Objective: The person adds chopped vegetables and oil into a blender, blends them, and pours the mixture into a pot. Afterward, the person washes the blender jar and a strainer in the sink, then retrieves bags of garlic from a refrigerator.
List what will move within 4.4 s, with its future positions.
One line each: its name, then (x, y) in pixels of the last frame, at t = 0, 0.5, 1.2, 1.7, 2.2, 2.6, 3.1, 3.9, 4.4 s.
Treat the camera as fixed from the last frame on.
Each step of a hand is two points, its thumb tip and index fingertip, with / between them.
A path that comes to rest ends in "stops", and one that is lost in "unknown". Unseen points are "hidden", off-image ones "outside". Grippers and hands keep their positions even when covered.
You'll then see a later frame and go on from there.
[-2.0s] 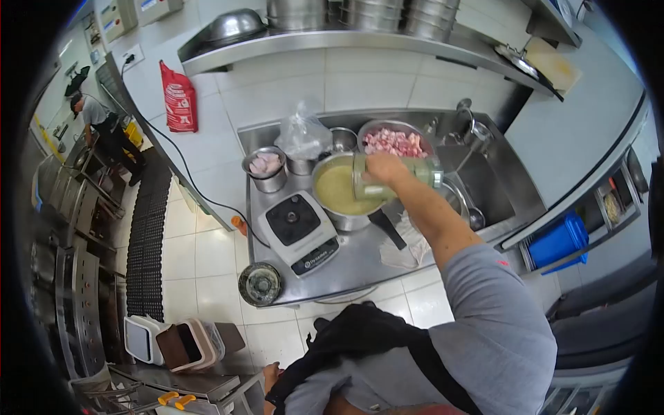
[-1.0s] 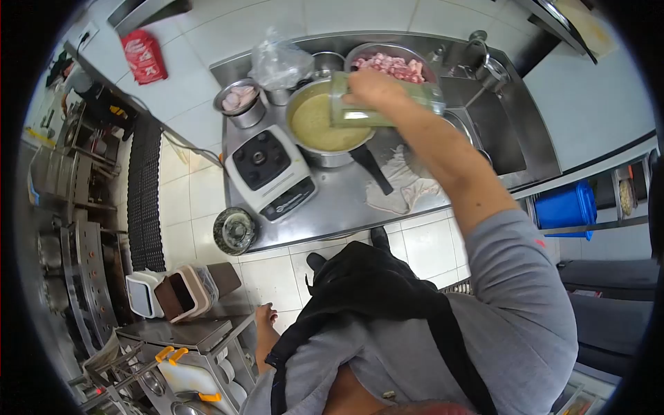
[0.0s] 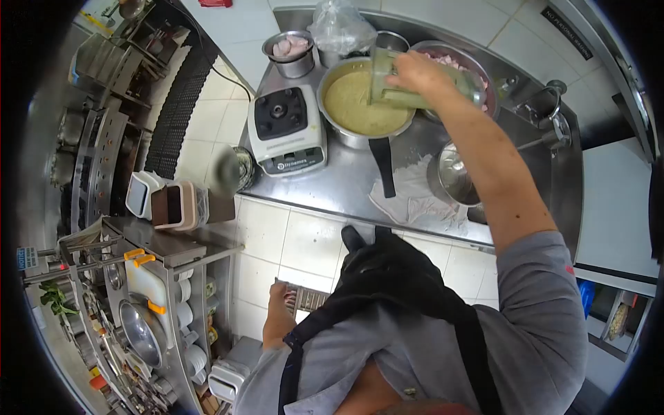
clear blender jar: (423, 83) (443, 75) (556, 168) (571, 199) (568, 202) (569, 206) (570, 207) (568, 200) (553, 173)
steel colander: (494, 175) (494, 175) (494, 175) (482, 183) (508, 169) (516, 162) (500, 165) stops
left hand: (285, 286)/(287, 287) (284, 260)/(284, 262) (435, 241)/(430, 247) (481, 145)/(475, 142) (497, 146)/(490, 137) (514, 141)/(510, 127) (504, 143)/(499, 133) (523, 131)/(528, 117) (537, 122)/(536, 122)
right hand: (391, 79)/(400, 71) (472, 75)/(479, 75) (567, 196)/(562, 205) (580, 221)/(574, 224) (577, 224)/(573, 227) (578, 228)/(574, 235) (579, 229)/(575, 237) (579, 220)/(575, 227) (563, 177)/(563, 188)

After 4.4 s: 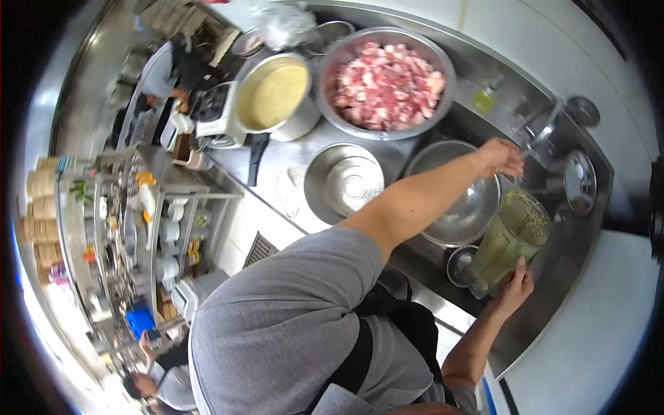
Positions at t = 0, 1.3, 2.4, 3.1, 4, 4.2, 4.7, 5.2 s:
clear blender jar: (507, 241) (489, 167) (505, 181) (506, 184) (520, 188) (497, 188) (509, 212) (508, 253)
left hand: (519, 152)/(521, 153) (482, 139)/(479, 131) (496, 149)/(500, 135) (491, 165)/(495, 149) (506, 163)/(504, 153) (497, 146)/(491, 135) (465, 153)/(459, 152) (422, 187)/(420, 179)
right hand: (523, 255)/(514, 272) (525, 175)/(519, 179) (511, 205)/(503, 206) (529, 201)/(523, 205) (490, 191)/(491, 198) (492, 189)/(491, 199) (515, 211)/(518, 219) (529, 227)/(541, 236)

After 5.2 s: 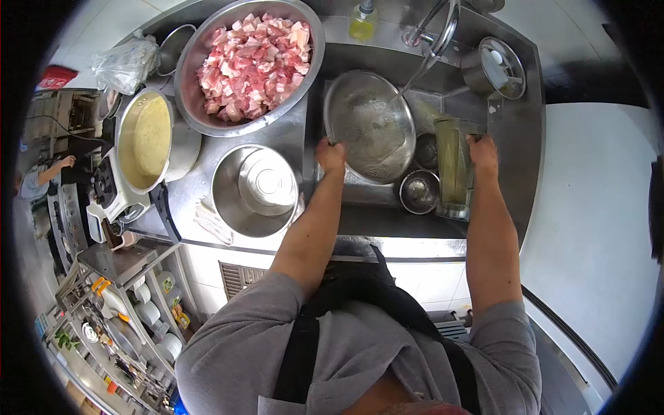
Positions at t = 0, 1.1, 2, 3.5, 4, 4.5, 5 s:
clear blender jar: (456, 166) (491, 209) (490, 212) (490, 211) (487, 209) (494, 200) (499, 199)
steel colander: (369, 127) (383, 134) (412, 106) (386, 146) (370, 150) (373, 142) (373, 142)
left hand: (336, 143)/(331, 137) (334, 149)/(333, 138) (347, 107)/(341, 110) (322, 154)/(308, 136) (329, 158)/(310, 146) (393, 123)/(389, 124) (403, 108)/(396, 110)
right hand: (467, 132)/(483, 135) (513, 199)/(524, 198) (515, 203)/(521, 204) (508, 203)/(514, 205) (504, 210)/(508, 214) (509, 216)/(511, 220) (512, 218)/(514, 227)

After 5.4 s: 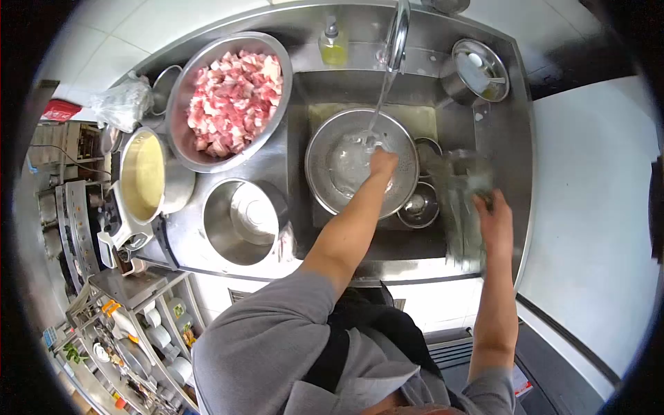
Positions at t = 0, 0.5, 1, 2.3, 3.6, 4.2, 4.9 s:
clear blender jar: (466, 205) (397, 141) (427, 120) (447, 143) (453, 199) (475, 220) (529, 207)
steel colander: (361, 164) (361, 164) (361, 164) (359, 159) (354, 138) (354, 159) (351, 233)
left hand: (390, 151)/(385, 150) (328, 154)/(323, 135) (368, 145)/(371, 144) (389, 164)/(383, 152) (348, 147)/(367, 120) (341, 167)/(346, 134) (255, 244)/(253, 215)
right hand: (477, 194)/(488, 189) (400, 144)/(412, 150) (438, 129)/(445, 136) (462, 160)/(469, 165) (476, 206)/(481, 215) (500, 235)/(505, 227) (511, 246)/(511, 234)

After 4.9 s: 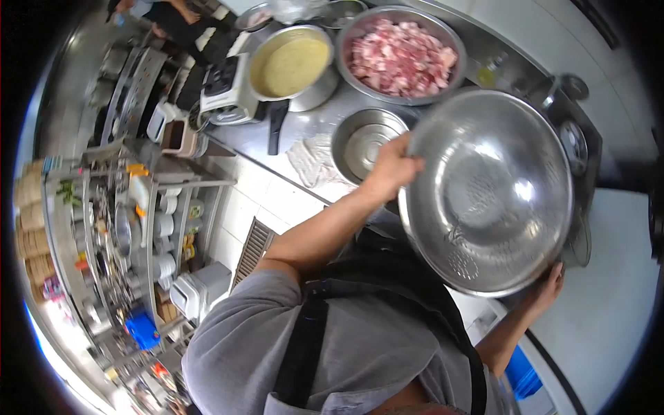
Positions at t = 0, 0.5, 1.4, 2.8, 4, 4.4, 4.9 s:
clear blender jar: (577, 241) hidden hidden (526, 167) (492, 154) (499, 153) (491, 153)
steel colander: (486, 192) (514, 200) (526, 235) (475, 160) stops
empty steel pot: (369, 145) (375, 148) (460, 171) hidden hidden hidden hidden
left hand: (420, 161)/(427, 141) (358, 131)/(340, 118) (442, 164)/(438, 170) (438, 143)/(429, 125) (481, 139)/(475, 130) (489, 135)/(479, 130) (390, 223)/(396, 216)
right hand: (559, 260)/(558, 258) (553, 266)/(555, 261) (557, 275)/(562, 270) (543, 163)/(542, 171) (513, 112)/(507, 113) (520, 174)/(522, 169) (475, 222)/(480, 207)

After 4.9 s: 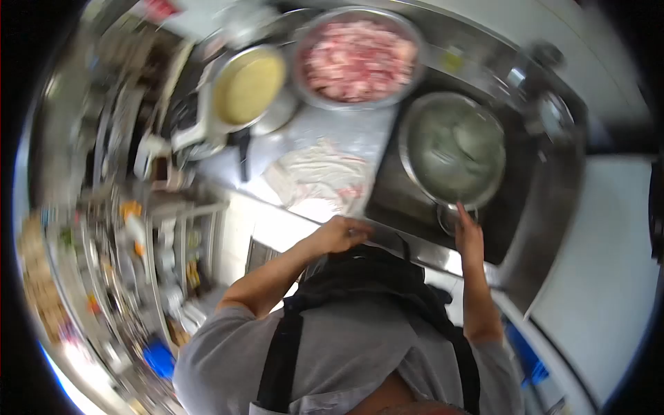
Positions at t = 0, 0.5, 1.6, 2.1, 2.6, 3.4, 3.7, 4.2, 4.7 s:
white cloth with red stripes: (316, 178) (316, 178) (316, 178) (316, 178) (316, 178) (316, 178) (316, 178) (305, 171) (234, 157)
large empty steel bowl: (130, 268) (130, 268) (130, 268) (128, 271) (145, 302) (141, 308) stops
left hand: (363, 235)/(369, 226) (277, 264)/(276, 266) (194, 310)/(197, 306) (133, 285)/(137, 284) (157, 311)/(156, 312) (210, 243)/(211, 236) (214, 223)/(214, 213) (204, 211)/(206, 201) (188, 177)/(190, 167)
right hand: (456, 218)/(459, 202) (329, 250)/(324, 233) (154, 279)/(158, 274) (195, 249)/(195, 243) (201, 251)/(203, 245) (287, 278)/(293, 272) (347, 213)/(362, 217) (288, 193)/(291, 189) (205, 129)/(208, 127)

